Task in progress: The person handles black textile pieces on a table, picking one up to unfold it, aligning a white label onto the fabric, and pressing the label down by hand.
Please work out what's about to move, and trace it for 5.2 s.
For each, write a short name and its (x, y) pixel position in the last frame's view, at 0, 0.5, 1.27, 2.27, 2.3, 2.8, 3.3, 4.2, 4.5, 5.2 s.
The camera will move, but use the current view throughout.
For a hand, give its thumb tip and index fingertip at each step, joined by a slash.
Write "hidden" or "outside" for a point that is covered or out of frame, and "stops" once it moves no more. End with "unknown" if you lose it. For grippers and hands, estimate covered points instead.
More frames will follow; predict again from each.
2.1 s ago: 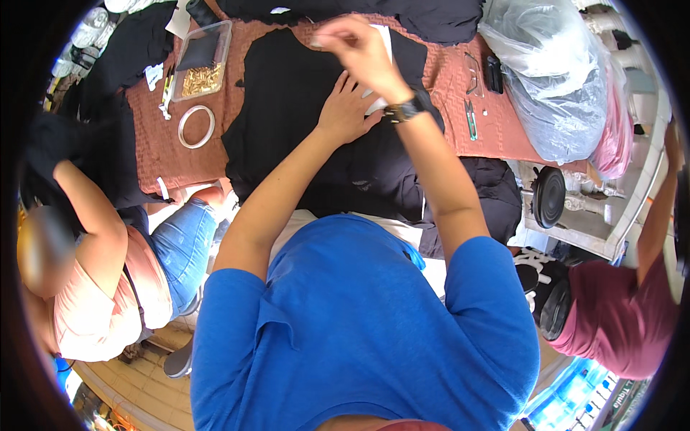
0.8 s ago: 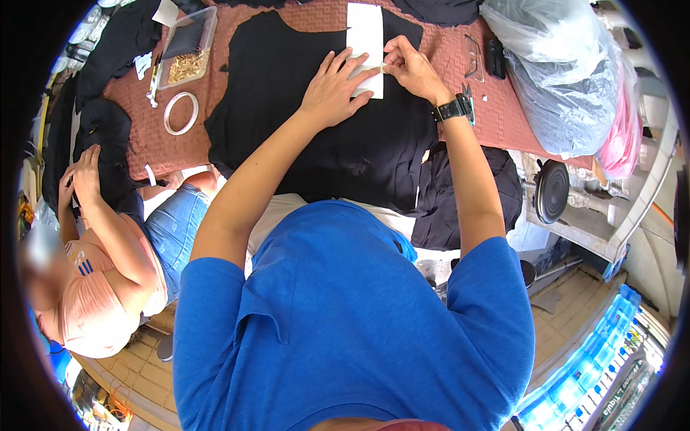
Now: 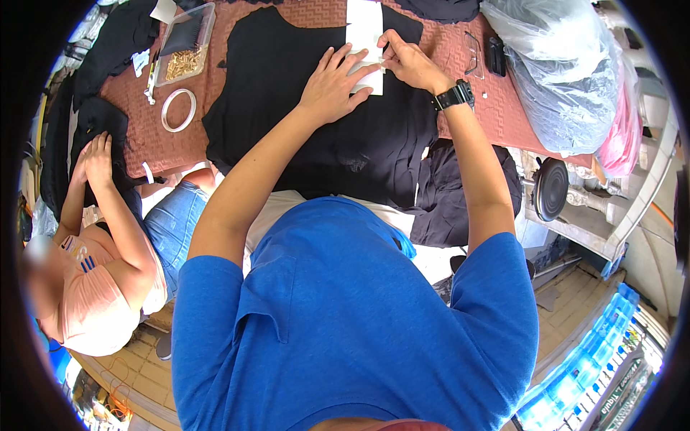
white notched paper template: (364, 45) (364, 45) (365, 46) (364, 37) (361, 33) outside (476, 15) stops
right hand: (386, 60)/(382, 43) (390, 57)/(390, 41) (395, 78)/(392, 65) (393, 77)/(391, 65) (393, 78)/(390, 66) (385, 86)/(383, 71) (383, 92)/(382, 79) (386, 117)/(389, 92) (443, 75)/(446, 69) (446, 44)/(453, 38)

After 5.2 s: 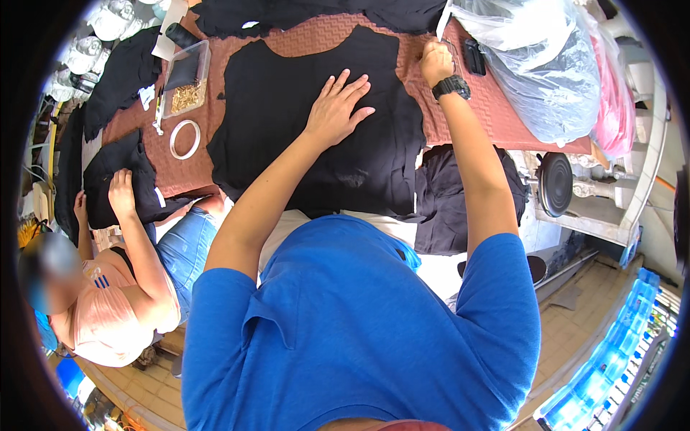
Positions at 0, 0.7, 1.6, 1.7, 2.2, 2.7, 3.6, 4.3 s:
black fabric garment panel: (334, 149) (315, 127) (303, 51) (310, 26) (308, 101) (311, 110) (323, 114) (326, 97)
small white label with gold piece: hidden (362, 82) outside outside (343, 93) (340, 94) (322, 101) (342, 91)
sewing needle with black thread: hidden hidden hidden hidden hidden hidden (492, 85) (398, 64)
left hand: (371, 110)/(369, 85) (274, 67)/(260, 56) outside unknown
right hand: (426, 54)/(432, 48) (617, 201)/(621, 193) outside outside (397, 86)/(398, 82) (627, 285)/(625, 279) (487, 100)/(481, 92) (396, 72)/(391, 70)

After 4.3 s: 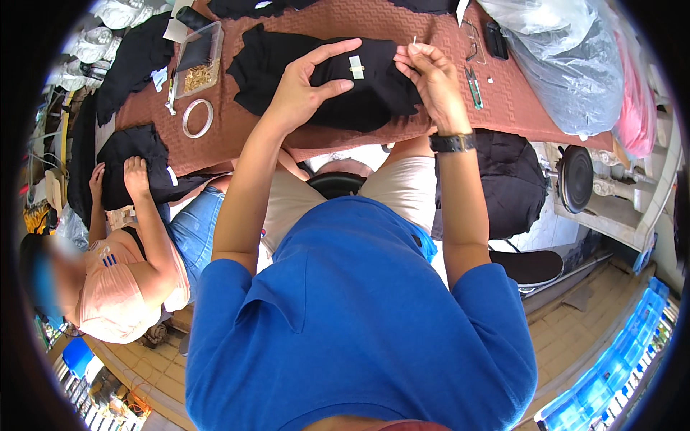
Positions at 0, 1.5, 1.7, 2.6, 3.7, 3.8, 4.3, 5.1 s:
black fabric garment panel: (340, 73) (330, 108) (330, 109) (331, 113) (338, 102) (338, 103) (337, 103) (312, 85)
small white label with gold piece: (357, 68) (345, 89) (344, 90) (346, 93) (338, 87) (335, 86) (331, 87) (338, 88)
sewing needle with black thread: (415, 41) hidden hidden hidden (420, 92) (439, 104) (389, 94) (344, 89)
left hand: (351, 87)/(359, 47) (341, 93)/(335, 57) (341, 95)/(335, 59) (344, 99)/(337, 62) (335, 90)/(326, 58) (332, 90)/(323, 57) (329, 90)/(320, 58) (333, 95)/(324, 56)
right hand: (414, 49)/(408, 48) (365, 102)/(352, 85) (364, 101)/(350, 84) (364, 102)/(352, 85) (457, 72)/(460, 60) (484, 86)/(490, 72) (513, 114)/(518, 97) (362, 94)/(352, 87)

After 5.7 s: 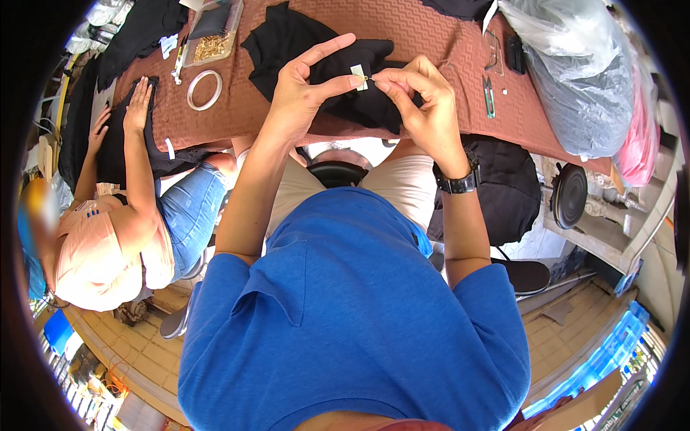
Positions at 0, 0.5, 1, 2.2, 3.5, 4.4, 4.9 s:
black fabric garment panel: (337, 67) (341, 70) (343, 71) (346, 77) (352, 79) (352, 79) (361, 96)
small white label with gold piece: (359, 78) (364, 82) (366, 79) (372, 88) (377, 91) (377, 90) (360, 78)
sewing needle with black thread: (370, 78) (373, 85) hidden (385, 91) (387, 93) hidden hidden
left hand: (359, 83)/(353, 42) (363, 87)/(359, 47) (365, 83)/(359, 45) (372, 96)/(365, 48) (377, 99)/(371, 51) (379, 94)/(370, 50) (363, 82)/(353, 42)
right hand: (387, 85)/(380, 77) (387, 85)/(383, 78) (381, 80)/(378, 75) (402, 99)/(395, 91) (400, 99)/(397, 92) (398, 91)/(395, 87) (546, 149)/(558, 127)

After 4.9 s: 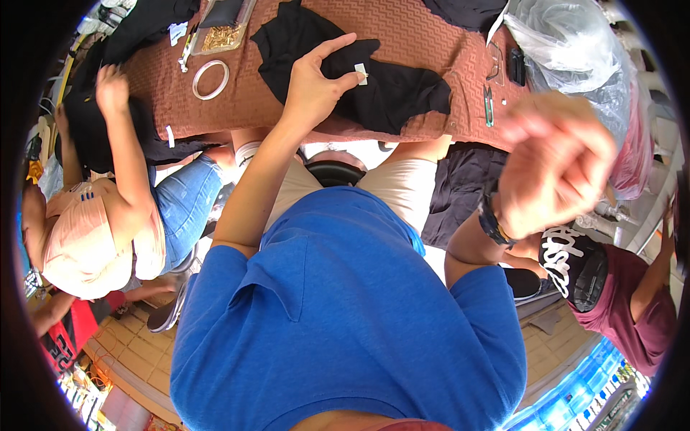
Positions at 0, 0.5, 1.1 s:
black fabric garment panel: (361, 92) (334, 57) (339, 61)
right hand: (534, 125)/(543, 105) (382, 77)/(377, 67) (386, 80)/(382, 70)

